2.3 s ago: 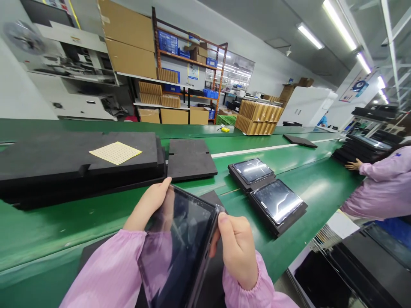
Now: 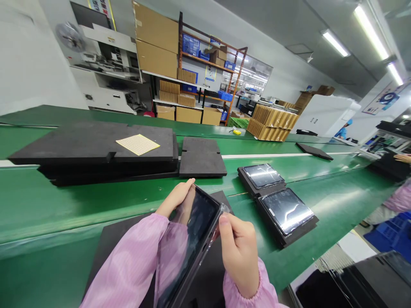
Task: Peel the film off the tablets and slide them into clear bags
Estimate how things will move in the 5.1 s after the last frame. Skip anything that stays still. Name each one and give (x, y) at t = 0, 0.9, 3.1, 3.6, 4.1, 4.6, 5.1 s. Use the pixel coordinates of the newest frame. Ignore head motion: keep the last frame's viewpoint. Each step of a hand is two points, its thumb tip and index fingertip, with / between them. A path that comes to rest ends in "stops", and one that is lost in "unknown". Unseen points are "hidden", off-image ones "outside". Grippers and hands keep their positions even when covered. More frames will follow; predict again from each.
black tablet with protective film: (189, 244) (179, 236) (176, 222) (174, 213) (175, 193) (178, 198) (188, 206)
left hand: (194, 178)/(192, 192) (168, 167)/(168, 181) (153, 157)/(145, 174) (136, 154)/(142, 165) (128, 155)/(136, 168) (124, 154)/(129, 169) (152, 160)/(161, 170)
right hand: (221, 215)/(219, 245) (215, 236)/(206, 255) unknown

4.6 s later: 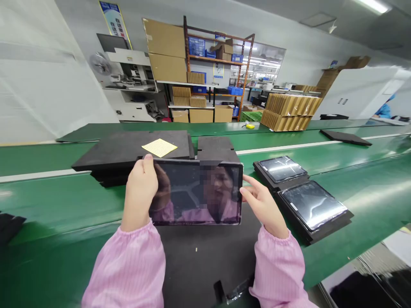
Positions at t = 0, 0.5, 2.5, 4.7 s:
black tablet with protective film: (196, 192) (206, 200) (208, 201) (217, 216)
left hand: (148, 157)/(153, 169) (171, 160)/(180, 168) (186, 169)/(194, 175) unknown
right hand: (237, 187)/(232, 177) (232, 200)/(229, 182) (223, 211)/(216, 189) (234, 208)/(237, 216)

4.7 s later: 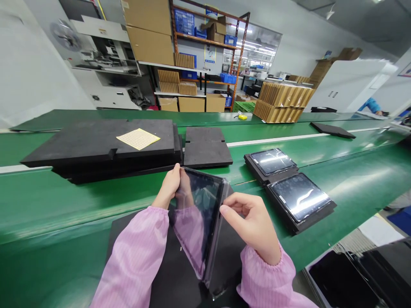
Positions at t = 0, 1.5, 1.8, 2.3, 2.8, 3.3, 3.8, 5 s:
black tablet with protective film: (199, 219) (197, 232) (198, 228) (199, 223) (199, 227) (193, 233) (196, 230) (175, 214)
right hand: (219, 209)/(222, 218) (214, 202)/(224, 225) (222, 190)/(221, 222) (225, 188)/(222, 218) (226, 186)/(222, 218) (223, 189)/(220, 230) (224, 186)/(223, 223) (147, 139)/(152, 134)

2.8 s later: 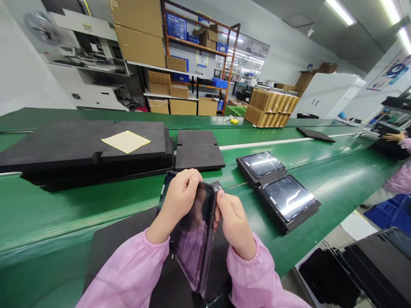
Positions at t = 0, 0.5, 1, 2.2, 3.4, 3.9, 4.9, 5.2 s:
black tablet with protective film: (193, 231) (187, 238) (190, 235) (168, 219) (168, 223) (165, 220) (183, 224) (188, 224)
left hand: (197, 174)/(197, 187) (205, 177)/(202, 191) (204, 177)/(202, 190) (164, 162)/(161, 179) (168, 164)/(165, 180) (159, 161)/(156, 177) (186, 169)/(185, 184) (193, 172)/(193, 186)
right hand: (220, 189)/(216, 222) (218, 192)/(215, 234) (218, 189)/(217, 226) (137, 142)/(142, 137) (138, 139)/(144, 137) (137, 125)/(141, 125) (207, 207)/(211, 208) (213, 205)/(212, 210)

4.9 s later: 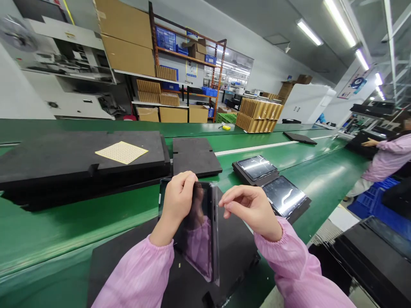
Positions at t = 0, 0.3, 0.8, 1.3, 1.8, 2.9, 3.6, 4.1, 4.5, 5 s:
black tablet with protective film: (195, 228) (207, 225) (211, 222) (210, 223) (209, 223) (209, 222) (209, 222) (209, 223) (213, 224) (208, 239)
left hand: (193, 175)/(192, 189) (199, 177)/(199, 191) (200, 179)/(201, 191) (201, 178)/(201, 191) (201, 178)/(201, 191) (199, 178)/(200, 190) (200, 178)/(200, 190) (199, 178)/(200, 190) (200, 178)/(200, 190) (203, 181)/(208, 179)
right hand: (220, 207)/(223, 208) (222, 206)/(223, 210) (222, 202)/(218, 205) (223, 203)/(218, 204) (222, 204)/(217, 203) (222, 202)/(217, 203) (221, 200)/(216, 203) (222, 199)/(217, 201) (220, 190)/(218, 179) (223, 194)/(230, 205)

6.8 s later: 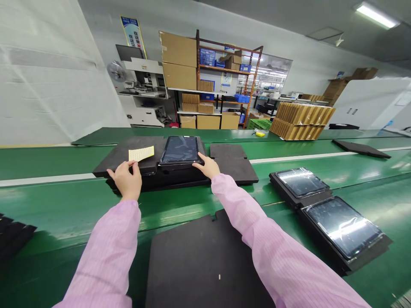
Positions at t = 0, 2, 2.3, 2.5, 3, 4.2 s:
black foam tray: (212, 269) (233, 252) (256, 158) (259, 154) (234, 164) (237, 170)
left hand: (133, 164)/(137, 165) (159, 301)/(153, 251) (165, 232)/(165, 220) (173, 236)/(168, 223) (174, 237)/(165, 223) outside
right hand: (192, 164)/(196, 153) (307, 228)/(298, 226) (298, 179)/(291, 180) (253, 165)/(251, 166) (224, 172)/(224, 173) (245, 295)/(233, 281)

